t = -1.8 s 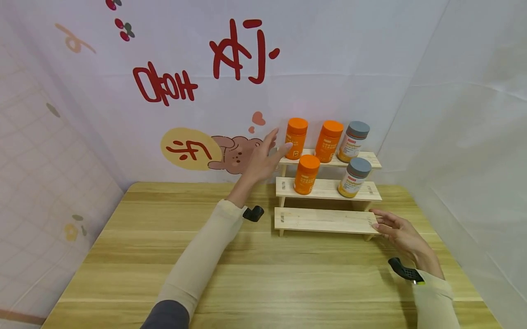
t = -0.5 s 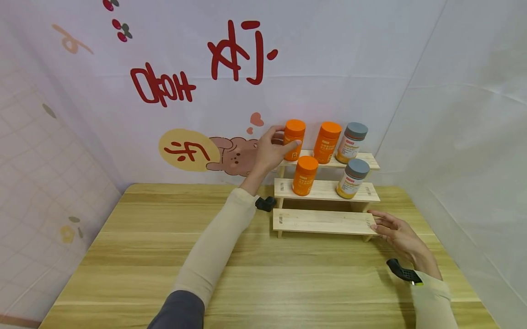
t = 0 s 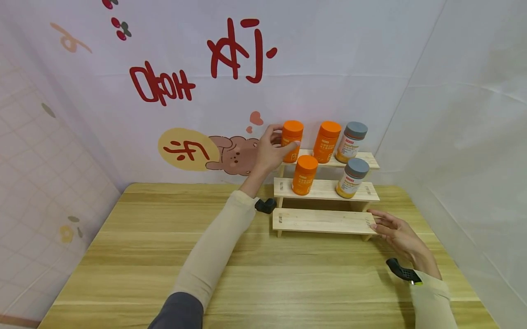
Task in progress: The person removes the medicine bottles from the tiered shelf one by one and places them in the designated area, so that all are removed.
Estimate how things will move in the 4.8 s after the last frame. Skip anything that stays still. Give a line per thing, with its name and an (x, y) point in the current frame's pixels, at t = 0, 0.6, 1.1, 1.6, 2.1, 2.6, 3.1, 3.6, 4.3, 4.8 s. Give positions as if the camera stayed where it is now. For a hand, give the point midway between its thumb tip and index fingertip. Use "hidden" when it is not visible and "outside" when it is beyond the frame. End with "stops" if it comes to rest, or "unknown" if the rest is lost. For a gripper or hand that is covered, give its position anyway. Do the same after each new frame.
orange medicine bottle: (291, 142) (284, 145) (275, 145) (261, 151) (251, 163) (244, 176) (242, 184) stops
left hand: (292, 134) (286, 135) (275, 137) (261, 144) (250, 156) (242, 169) (240, 179) (240, 183) (238, 179) (239, 167)

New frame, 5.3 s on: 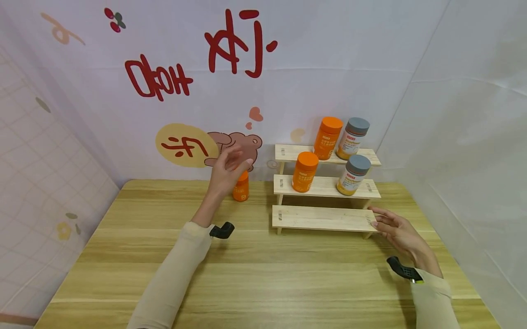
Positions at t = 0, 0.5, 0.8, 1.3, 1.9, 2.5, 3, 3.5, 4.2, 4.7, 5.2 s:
orange medicine bottle: (328, 138) (328, 138) (328, 138) (328, 138) (328, 138) (328, 138) (327, 138) (327, 138) (318, 136) (309, 135) (297, 137)
left hand: (245, 154) (258, 143) (268, 136) (283, 124) (305, 122) (322, 129) (331, 132) (333, 133) (324, 127) (316, 130) (303, 131)

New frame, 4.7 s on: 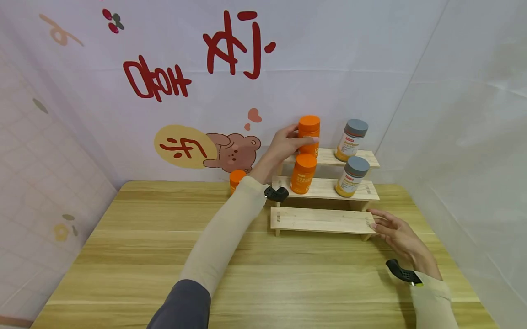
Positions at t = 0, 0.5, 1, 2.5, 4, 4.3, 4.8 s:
orange medicine bottle: (308, 137) (296, 138) (282, 138) (232, 147) (211, 182) (214, 188) (216, 188)
left hand: (315, 131) (301, 133) (286, 133) (233, 141) (211, 177) (213, 183) (217, 184)

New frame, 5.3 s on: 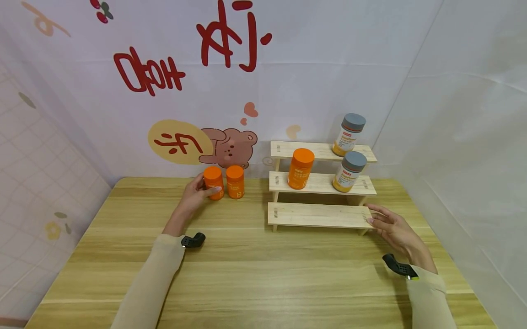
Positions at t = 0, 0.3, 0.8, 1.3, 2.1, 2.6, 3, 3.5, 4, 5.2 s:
left hand: (215, 179) (214, 179) (206, 166) (210, 150) (251, 129) (276, 124) (290, 114) (313, 112) (338, 116) (360, 121)

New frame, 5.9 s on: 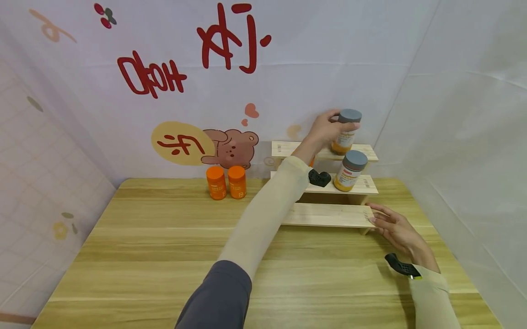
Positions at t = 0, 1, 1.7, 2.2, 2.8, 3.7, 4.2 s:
white and yellow medicine bottle with gray cap: (345, 132) (322, 121) (299, 123) (283, 130) (263, 142) (239, 176) (234, 191)
left hand: (355, 116) (329, 105) (304, 108) (288, 115) (265, 129) (240, 167) (236, 183)

